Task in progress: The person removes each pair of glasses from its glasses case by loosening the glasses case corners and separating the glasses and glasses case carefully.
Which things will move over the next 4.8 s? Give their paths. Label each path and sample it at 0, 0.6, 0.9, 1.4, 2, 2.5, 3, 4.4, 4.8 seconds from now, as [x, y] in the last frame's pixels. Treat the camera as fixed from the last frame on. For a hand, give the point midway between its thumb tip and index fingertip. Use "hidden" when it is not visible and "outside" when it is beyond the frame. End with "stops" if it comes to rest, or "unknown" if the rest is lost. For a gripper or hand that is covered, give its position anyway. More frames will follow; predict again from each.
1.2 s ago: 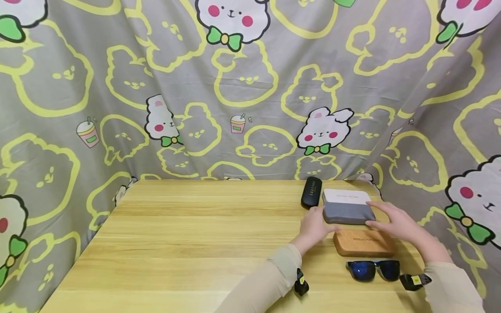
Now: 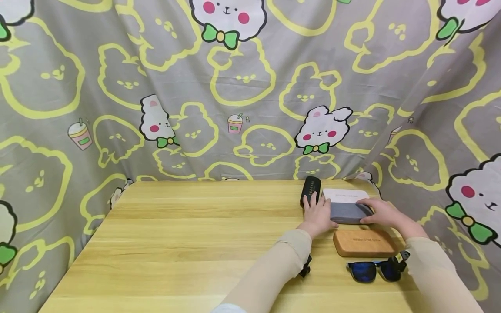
gray glasses case: [350, 213] [351, 214] [350, 215] [351, 215] [348, 209] [342, 207] [328, 209] [300, 229] [298, 234]
left hand: [337, 213] [337, 216] [336, 216] [337, 216] [335, 209] [326, 207] [314, 209] [286, 229] [283, 234]
right hand: [360, 214] [362, 218] [362, 218] [362, 219] [362, 210] [355, 208] [345, 210] [314, 229] [311, 233]

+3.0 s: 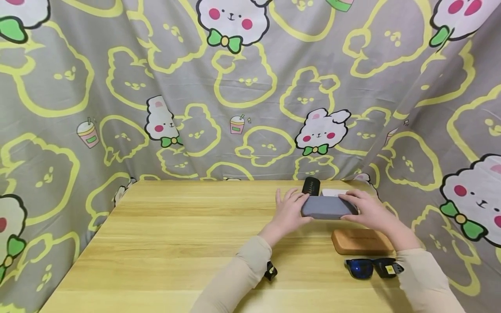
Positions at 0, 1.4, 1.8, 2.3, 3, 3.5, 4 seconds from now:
gray glasses case: [327, 207] [299, 226] [298, 231] stops
left hand: [313, 208] [286, 226] [283, 231] [283, 236] [284, 233] [282, 222] [281, 231]
right hand: [343, 209] [314, 227] [310, 231] [309, 234] [312, 230] [307, 223] [303, 230]

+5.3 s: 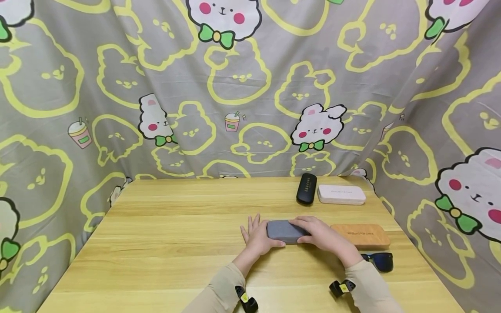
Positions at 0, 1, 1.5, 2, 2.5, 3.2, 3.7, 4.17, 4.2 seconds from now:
right hand: [295, 232] [297, 231] [299, 230] [301, 229] [302, 227] [302, 225] stops

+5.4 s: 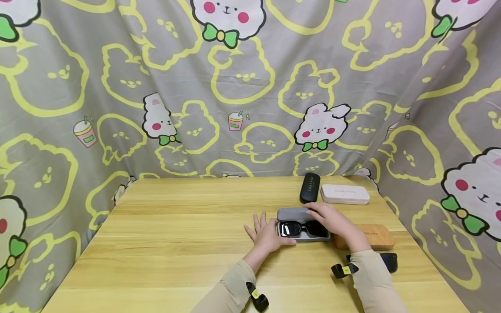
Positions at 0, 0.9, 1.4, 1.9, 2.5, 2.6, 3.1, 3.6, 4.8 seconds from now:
black thick-framed sunglasses: [304, 229] [304, 229] [304, 229] [302, 228] [301, 228] [301, 228] [302, 228] [305, 226] [311, 221]
right hand: [306, 211] [308, 210] [306, 219] [303, 225] [304, 228] [304, 228] [305, 227] [306, 225] [314, 221]

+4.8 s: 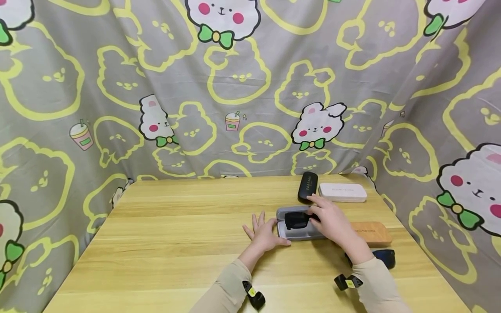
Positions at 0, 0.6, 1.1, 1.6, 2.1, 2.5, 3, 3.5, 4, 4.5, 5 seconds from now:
black thick-framed sunglasses: [308, 219] [314, 224] [315, 232] [314, 241] [312, 248] stops
right hand: [311, 219] [317, 223] [319, 231] [318, 239] [315, 247] [314, 250] [313, 251] [314, 252] [314, 251] [313, 250] [314, 243]

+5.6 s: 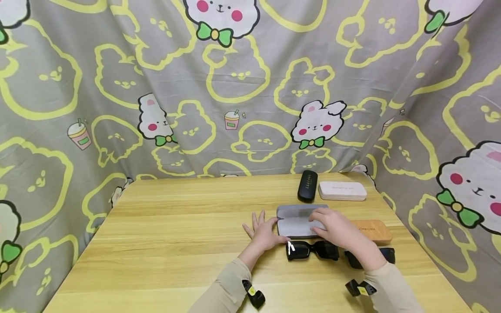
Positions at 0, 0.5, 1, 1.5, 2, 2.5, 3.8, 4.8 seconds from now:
right hand: [311, 228] [311, 216] [310, 210] [312, 205] [311, 203] [310, 200] [309, 209] [308, 212]

